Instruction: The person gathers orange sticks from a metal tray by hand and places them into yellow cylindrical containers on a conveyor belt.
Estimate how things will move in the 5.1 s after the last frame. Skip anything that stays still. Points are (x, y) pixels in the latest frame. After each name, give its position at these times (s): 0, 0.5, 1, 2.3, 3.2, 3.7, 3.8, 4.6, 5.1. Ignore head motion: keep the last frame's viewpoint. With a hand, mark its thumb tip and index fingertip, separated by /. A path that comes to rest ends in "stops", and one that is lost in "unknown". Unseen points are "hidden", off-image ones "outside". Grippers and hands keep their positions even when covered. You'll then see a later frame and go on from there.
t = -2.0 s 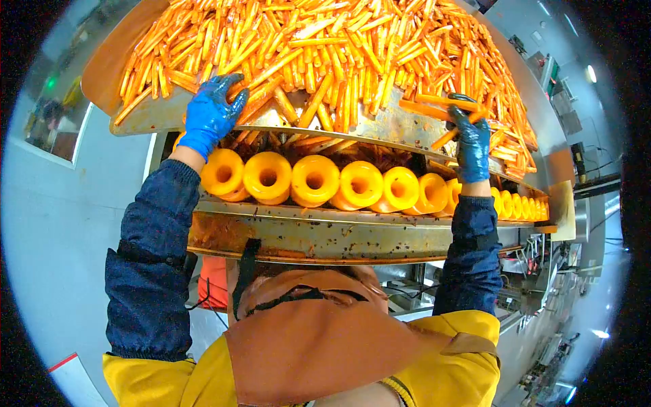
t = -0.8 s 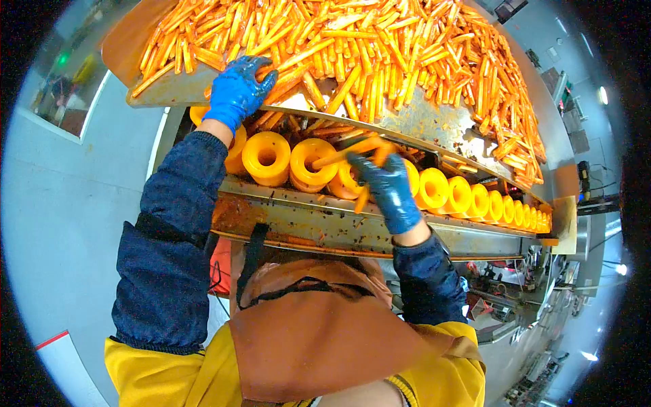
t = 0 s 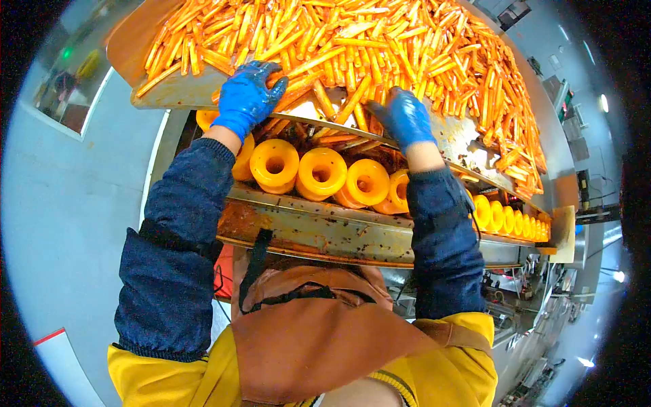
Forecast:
bunch of orange sticks: (384, 98) (434, 126) (381, 161) hidden hidden hidden hidden hidden hidden
bunch of orange sticks: hidden hidden hidden hidden (409, 67) (432, 61) (465, 69) (445, 158) (449, 192)
right hand: (371, 101)/(393, 97) (435, 111)/(429, 111) (357, 152)/(358, 142) (331, 25)/(342, 8) (396, 60)/(406, 50) (424, 45)/(426, 42) (462, 50)/(461, 50) (458, 147)/(458, 136) (454, 185)/(458, 172)

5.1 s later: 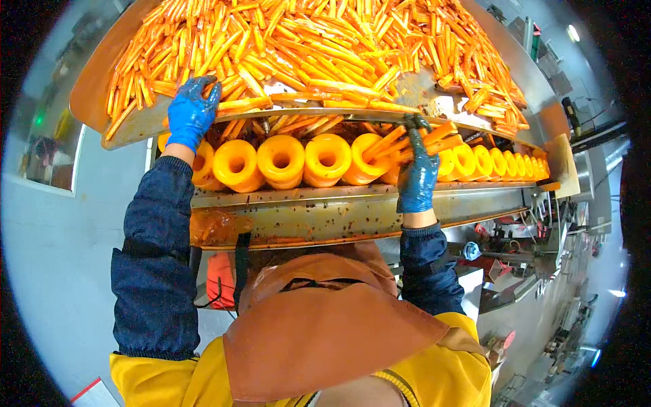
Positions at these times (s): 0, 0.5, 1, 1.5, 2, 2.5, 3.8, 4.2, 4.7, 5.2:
bunch of orange sticks: (410, 143) (416, 145) (393, 138) hidden hidden hidden hidden hidden hidden hidden
bunch of orange sticks: hidden (368, 97) (368, 97) (368, 97) (369, 98) (291, 31) (292, 121) (253, 125) hidden hidden
orange stick: hidden hidden hidden hidden (342, 163) (357, 174) hidden hidden hidden hidden
bunch of orange sticks: hidden hidden hidden hidden hidden hidden (312, 94) (312, 94) (313, 105) (259, 69)
left hand: (219, 86)/(211, 80) (221, 87)/(213, 77) (258, 113)/(267, 95) (269, 134)/(268, 114) (342, 115)/(351, 82) (292, 52)/(282, 47) (304, 142)/(302, 130) (284, 124)/(279, 117) (311, 114)/(324, 90) (276, 91)/(273, 83)
right hand: (412, 134)/(414, 121) (396, 136)/(391, 123) (374, 132)/(372, 120) (347, 129)/(353, 114) (389, 116)/(393, 104) (371, 162)/(363, 151) (315, 153)/(324, 132) (338, 138)/(342, 130) (334, 205)/(329, 197) (368, 219)/(365, 211)

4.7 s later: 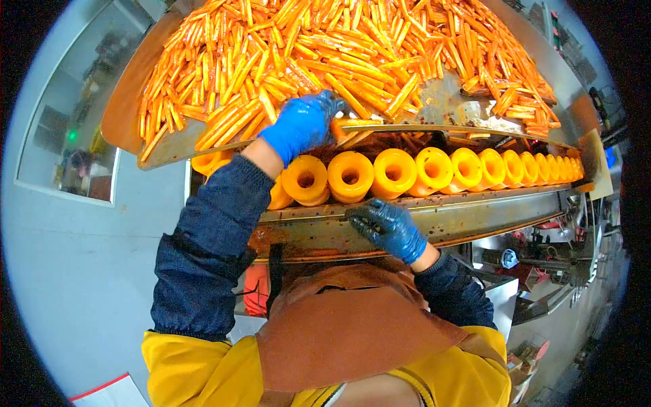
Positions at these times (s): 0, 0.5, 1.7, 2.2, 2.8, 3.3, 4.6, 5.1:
bunch of orange sticks: (335, 124) (273, 97) hidden hidden hidden hidden hidden hidden
bunch of orange sticks: (236, 122) hidden (235, 108) (210, 122) (315, 169) (297, 174) hidden hidden
orange stick: hidden hidden hidden hidden hidden hidden (313, 157) (363, 177)
left hand: (334, 133)/(345, 109) (291, 119)/(290, 109) (258, 125)/(246, 105) (215, 106)/(220, 104) (302, 197)/(301, 177) (287, 186)/(275, 172) (275, 128)/(265, 108) (245, 136)/(244, 122)
right hand: (359, 223)/(354, 215) (398, 233)/(395, 225) (402, 233)/(400, 224) stops

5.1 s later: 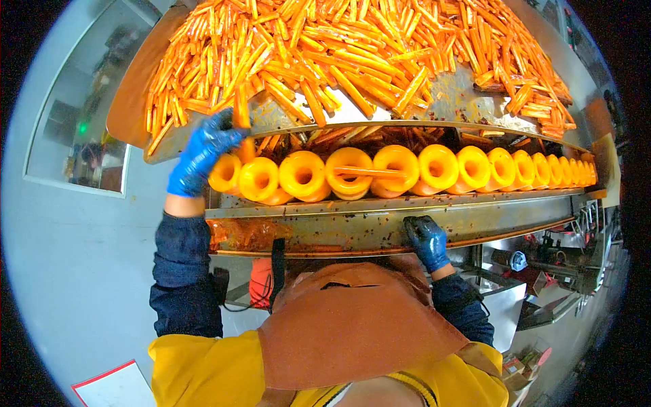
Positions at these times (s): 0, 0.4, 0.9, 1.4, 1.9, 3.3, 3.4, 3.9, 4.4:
bunch of orange sticks: (303, 106) (303, 106) (307, 108) (269, 142) (290, 161) hidden hidden hidden hidden
bunch of orange sticks: hidden (351, 91) (351, 91) (351, 91) (351, 91) (387, 88) (394, 92) (265, 92) (347, 166)
left hand: (245, 132)/(245, 117) (284, 135)/(287, 116) (308, 102)/(316, 94) (278, 146)/(267, 135) (304, 167)/(297, 155) (387, 96)/(408, 84) (386, 96)/(401, 85) (281, 81)/(279, 71) (338, 168)/(352, 156)
right hand: (410, 230)/(409, 221) (390, 185)/(383, 160) (389, 169)/(396, 150) (408, 236)/(407, 228) (409, 237)/(407, 229) (409, 233)/(408, 224) stops

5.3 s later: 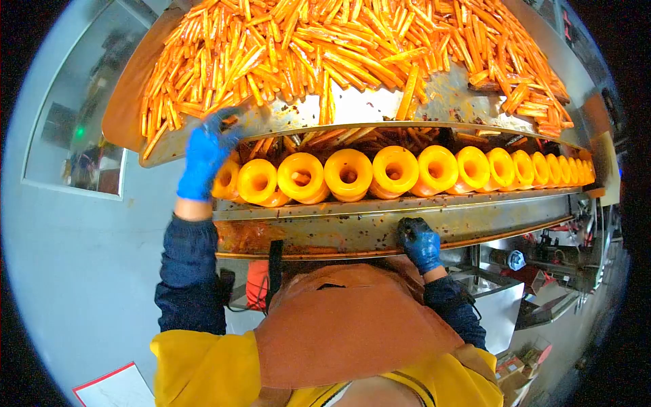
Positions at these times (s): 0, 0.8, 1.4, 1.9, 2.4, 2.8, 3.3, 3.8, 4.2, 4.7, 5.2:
bunch of orange sticks: hidden (215, 116) (305, 155) (269, 165) (239, 171) hidden hidden hidden hidden hidden hidden
bunch of orange sticks: hidden hidden hidden hidden (291, 80) (291, 71) (257, 64) (259, 154) (245, 158) (241, 159) (214, 164)
left hand: (242, 133)/(237, 115) (229, 119)/(218, 100) (330, 161)/(333, 136) (286, 157)/(284, 130) (258, 171)/(256, 152) (316, 75)/(298, 66) (266, 59)/(268, 56) (281, 166)/(281, 150) (261, 159)/(260, 146) (264, 167)/(262, 155) (244, 166)/(244, 153)

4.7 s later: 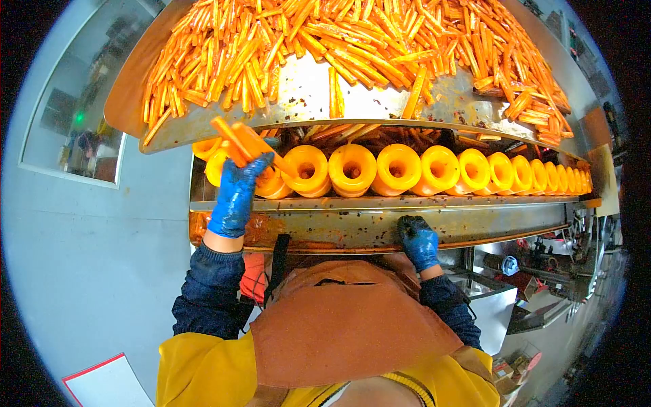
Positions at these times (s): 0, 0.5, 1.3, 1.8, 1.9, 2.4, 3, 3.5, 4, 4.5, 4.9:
bunch of orange sticks: (247, 148) (219, 151) (215, 164) (205, 161) hidden hidden hidden hidden hidden hidden hidden
bunch of orange sticks: hidden (254, 86) (254, 86) (254, 86) (254, 86) (272, 72) (200, 135) (293, 209) (207, 168) (259, 155) (250, 168)
left hand: (270, 156)/(268, 145) (250, 154)/(250, 142) (222, 153)/(220, 126) (220, 152)/(217, 132) (219, 145)/(215, 127) (281, 76)/(265, 52) (215, 147)/(219, 132) (284, 244)/(292, 209) (230, 169)/(227, 152) (280, 161)/(278, 148) (278, 169)/(277, 155)
right hand: (403, 228)/(402, 222) (405, 230)/(404, 223) (403, 229)/(402, 222) (403, 231)/(404, 224) (402, 231)/(403, 223) (404, 230)/(403, 222) (404, 229)/(403, 225) (308, 200)/(305, 196) (314, 221)/(308, 204) (349, 221)/(346, 202) (309, 170)/(312, 144)

